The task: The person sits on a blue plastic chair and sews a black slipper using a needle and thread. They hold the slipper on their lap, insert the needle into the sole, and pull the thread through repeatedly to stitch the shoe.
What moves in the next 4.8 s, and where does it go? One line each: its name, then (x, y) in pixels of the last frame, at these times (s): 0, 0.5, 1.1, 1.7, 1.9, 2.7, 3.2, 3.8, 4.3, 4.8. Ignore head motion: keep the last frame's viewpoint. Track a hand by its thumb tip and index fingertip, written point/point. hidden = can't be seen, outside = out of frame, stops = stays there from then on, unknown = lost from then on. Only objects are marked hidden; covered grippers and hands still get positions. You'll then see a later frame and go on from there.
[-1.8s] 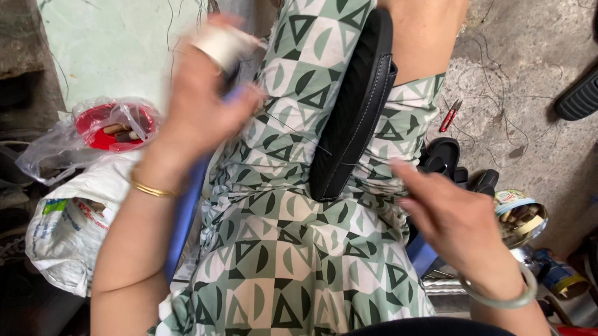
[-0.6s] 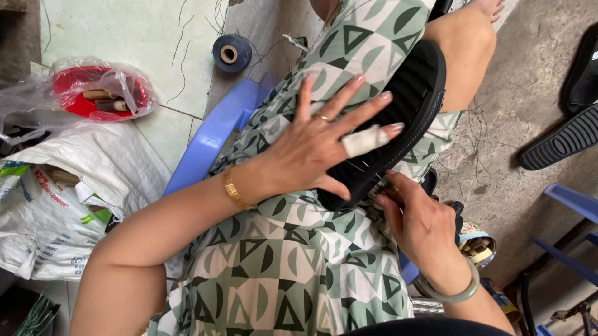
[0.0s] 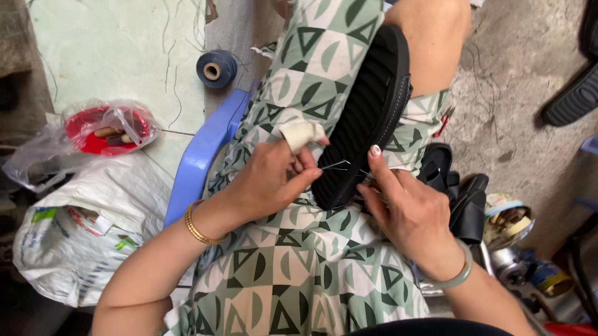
wooden-handled awl needle: (374, 180) (420, 206) (413, 213) (406, 221) (506, 183) (391, 176) (375, 172) (386, 177) (397, 182) (405, 200)
strand of sewing thread: (332, 165) (330, 158) (325, 153) (318, 146) (327, 154) (332, 157) (333, 168) (336, 160) (337, 156) (338, 152)
left hand: (325, 177)/(332, 148) (296, 162)/(276, 161) (203, 87)/(196, 87) outside/(187, 26) (188, 42)/(179, 38) (335, 200)/(370, 113) (326, 233)/(325, 219) (325, 175)/(324, 146) (295, 153)/(290, 143) (172, 50)/(190, 67)
right hand: (373, 186)/(377, 157) (419, 218)/(420, 232) unknown

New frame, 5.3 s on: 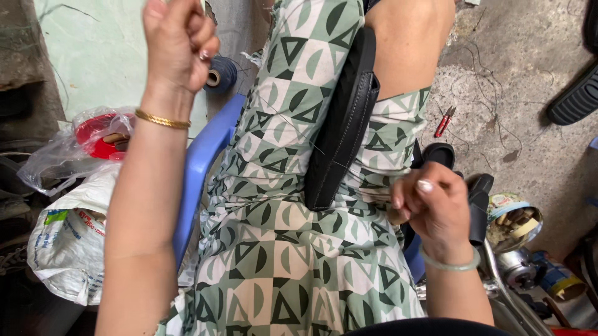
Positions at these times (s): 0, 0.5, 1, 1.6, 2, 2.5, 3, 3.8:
black slipper: (344, 119) (349, 122) (356, 123) (348, 124) stops
wooden-handled awl needle: (398, 216) (381, 179) (384, 175) (389, 192) (366, 175) (398, 245) (383, 169) (394, 214)
strand of sewing thread: (313, 145) (319, 154) (319, 154) (323, 157) (325, 160) (343, 170) (328, 145) (319, 141)
left hand: outside/(188, 25) (324, 200)/(341, 106) (331, 196)/(361, 105) (309, 213)/(301, 207) (317, 173)/(321, 149) (335, 197)/(311, 189) (302, 154)/(282, 164) (241, 3)/(234, 36)
right hand: (419, 187)/(424, 205) (380, 195)/(362, 162) (395, 184)/(363, 159) unknown

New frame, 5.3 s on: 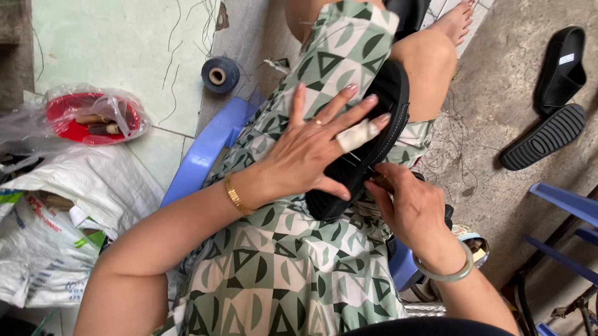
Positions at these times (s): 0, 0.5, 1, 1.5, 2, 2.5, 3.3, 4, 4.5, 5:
wooden-handled awl needle: (381, 178) (387, 178) (436, 206) (406, 187) (424, 208) (415, 204) (402, 199) (393, 196) (377, 178) (378, 184)
strand of sewing thread: (349, 161) (349, 158) (348, 165) (369, 170) (383, 182) (370, 169) (350, 148) (342, 163) (346, 175) (353, 190)
left hand: (346, 199)/(380, 125) (347, 170)/(340, 166) (334, 173)/(332, 146) (363, 192)/(355, 121) (377, 200)/(359, 130) (357, 198)/(349, 151) outside/(332, 1) (340, 199)/(385, 125) (356, 197)/(399, 126) (340, 247)/(343, 244)
right hand: (373, 190)/(389, 170) (376, 188)/(386, 153) (445, 241)/(434, 212) (376, 193)/(382, 178) (393, 197)/(399, 196) outside (381, 187)/(400, 212) (386, 213)/(374, 180) (371, 191)/(386, 156) (375, 191)/(386, 162)

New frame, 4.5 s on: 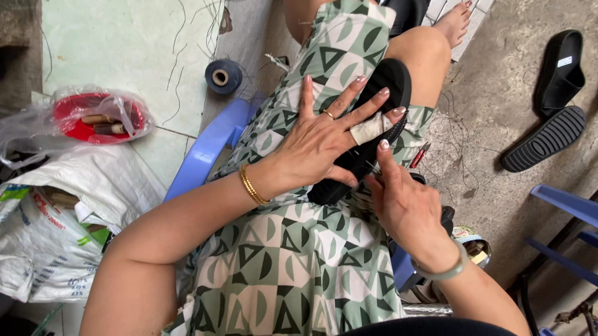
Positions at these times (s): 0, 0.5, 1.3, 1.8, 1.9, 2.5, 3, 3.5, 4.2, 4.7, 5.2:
wooden-handled awl needle: (377, 172) (377, 176) (377, 176) (393, 252) (427, 209) (462, 233) (507, 198) (395, 187) (379, 164) (384, 173) (385, 174)
strand of sewing thread: (347, 167) (353, 180) (346, 162) (342, 159) (345, 158) (361, 139) (353, 148) (348, 157) (349, 157) stops
left hand: (357, 191)/(399, 119) (341, 236)/(343, 233) (336, 172)/(347, 153) (315, 146)/(327, 136) (307, 140)/(303, 93) (383, 84)/(379, 74) outside/(259, 22) (345, 195)/(387, 118) (354, 189)/(394, 117) (330, 154)/(317, 157) (346, 174)/(345, 146)
right hand: (372, 186)/(386, 150) (375, 185)/(386, 155) (375, 184)/(384, 160) (400, 260)/(396, 262) (422, 213)/(410, 209) (529, 245)/(504, 247) (493, 199)/(513, 193) (392, 204)/(383, 170) (375, 179)/(391, 149) (381, 188)/(390, 158) (388, 187)/(387, 159)

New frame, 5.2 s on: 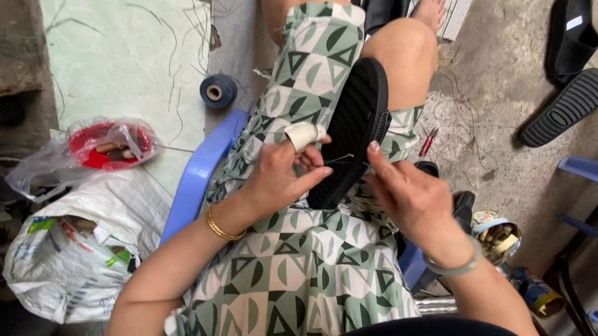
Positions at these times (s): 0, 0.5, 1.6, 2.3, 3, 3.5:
wooden-handled awl needle: (372, 169) (418, 192) (447, 209) (399, 173) (402, 171) (366, 157)
strand of sewing thread: (336, 160) (331, 164) (340, 131) (332, 144) (332, 149) hidden
left hand: (331, 174)/(327, 146) (322, 184)/(298, 182) (356, 59)/(348, 52) (311, 109)/(301, 46) (343, 185)/(370, 97) (347, 180)/(370, 98)
right hand: (379, 182)/(371, 155) (417, 194)/(406, 194) (485, 214)/(481, 223) (401, 194)/(390, 162) (392, 191)/(369, 161) (369, 169)/(368, 137)

